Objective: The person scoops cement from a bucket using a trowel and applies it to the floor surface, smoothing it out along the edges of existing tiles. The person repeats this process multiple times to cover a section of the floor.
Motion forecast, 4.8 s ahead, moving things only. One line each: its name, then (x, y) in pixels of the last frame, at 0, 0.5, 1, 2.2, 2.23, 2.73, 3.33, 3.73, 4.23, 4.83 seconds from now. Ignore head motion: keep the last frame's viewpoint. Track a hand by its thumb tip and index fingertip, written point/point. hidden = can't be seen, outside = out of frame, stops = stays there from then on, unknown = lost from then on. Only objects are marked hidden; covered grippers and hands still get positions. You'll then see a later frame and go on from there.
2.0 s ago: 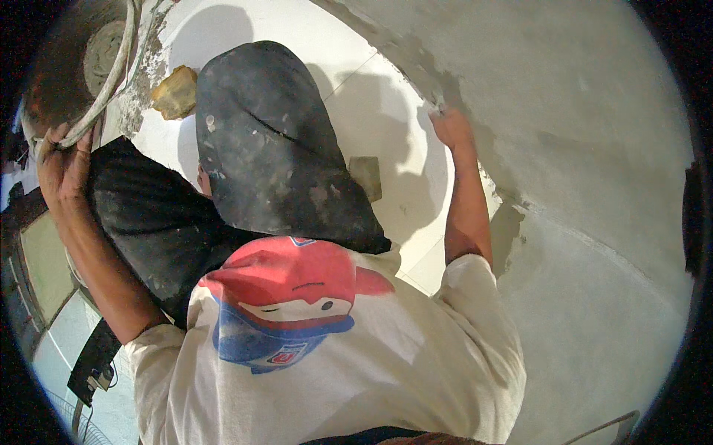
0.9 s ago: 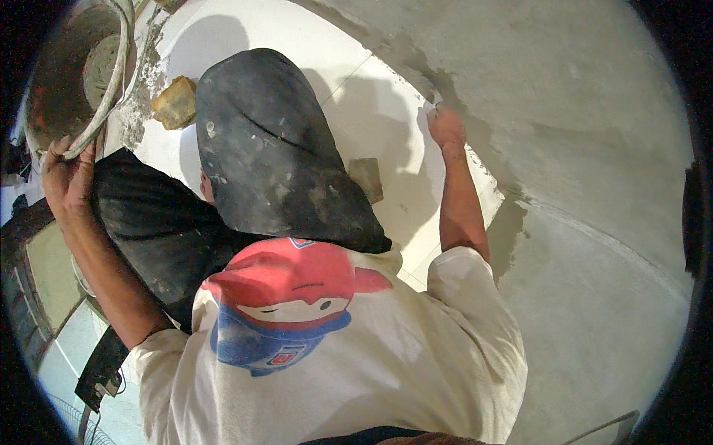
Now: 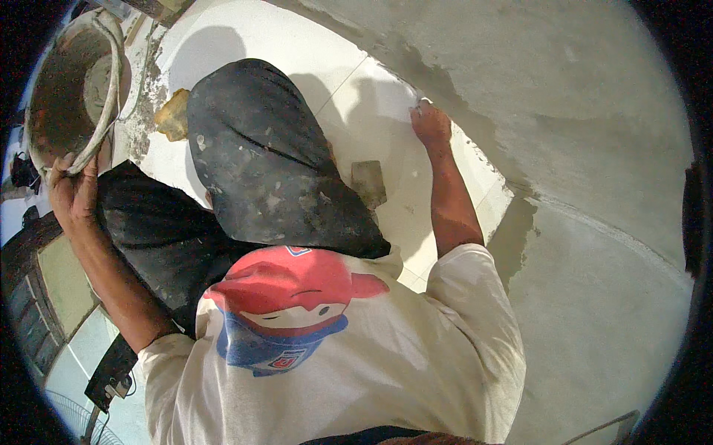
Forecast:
small metal cement trowel: (419, 92) (413, 69) (389, 67) (438, 75) (439, 74) (431, 68) (416, 65) (406, 80) (410, 72) (442, 81)
right hand: (412, 110)/(421, 106) (407, 92)/(418, 92) (385, 86)/(396, 84) (434, 94)/(441, 99) (432, 96)/(440, 100) (431, 95)/(433, 104) (412, 88)/(418, 90) (405, 99)/(415, 99) (404, 91)/(414, 91) (433, 103)/(442, 106)

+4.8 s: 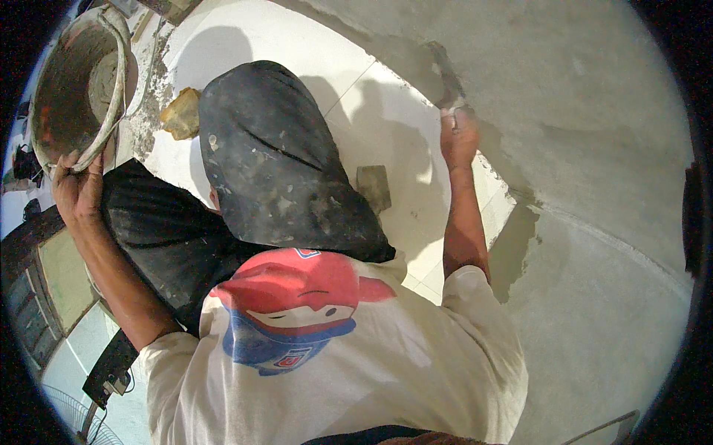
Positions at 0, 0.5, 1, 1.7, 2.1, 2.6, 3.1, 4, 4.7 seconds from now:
small metal cement trowel: (450, 89) (438, 87) (432, 98) (422, 93) (417, 91) (411, 82) (396, 64) (431, 61) (432, 85)
right hand: (440, 111)/(449, 114) (433, 112)/(441, 113) (431, 118)/(441, 118) (421, 112)/(431, 112) (414, 109)/(423, 108) (411, 100)/(423, 100) (396, 88)/(408, 89) (424, 85)/(435, 89) (432, 106)/(443, 106)

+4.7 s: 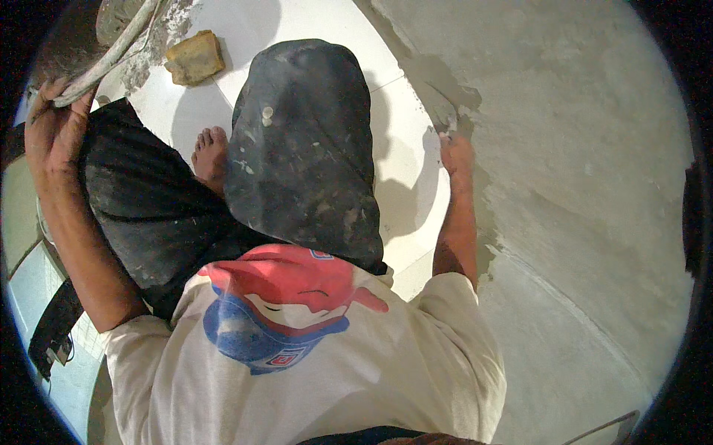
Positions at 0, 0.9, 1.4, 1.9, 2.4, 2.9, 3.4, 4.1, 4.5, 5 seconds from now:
small metal cement trowel: (447, 115) (435, 96) (426, 97) (413, 81) (438, 121) (435, 98) (432, 119) (447, 137) (471, 138) (484, 135)
left hand: (61, 89)/(63, 76) (53, 89)/(56, 79) (61, 76)/(65, 64) (67, 68)/(75, 51) (55, 90)/(59, 74) (54, 84)/(60, 59) (56, 77)/(63, 61) (58, 71)/(67, 49) (60, 70)/(66, 48) (68, 62)/(70, 54)
right hand: (441, 134)/(448, 137) (426, 118)/(433, 120) (420, 118)/(427, 123) (412, 103)/(416, 104) (434, 144)/(440, 146) (424, 117)/(429, 122) (422, 137)/(429, 138) (436, 151)/(443, 152) (462, 154)/(468, 157) (475, 154)/(479, 155)

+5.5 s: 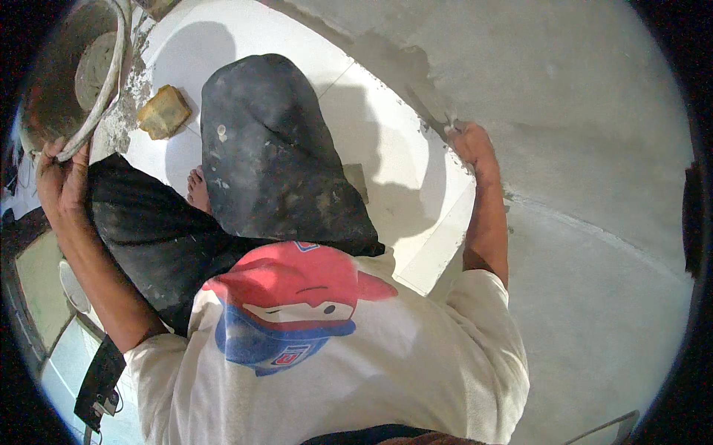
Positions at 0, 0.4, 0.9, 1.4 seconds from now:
small metal cement trowel: (440, 117) (445, 113) (426, 81) (417, 82)
right hand: (445, 129)/(452, 129) (452, 124)/(461, 127) (437, 106)/(445, 108) (422, 100)/(436, 103)

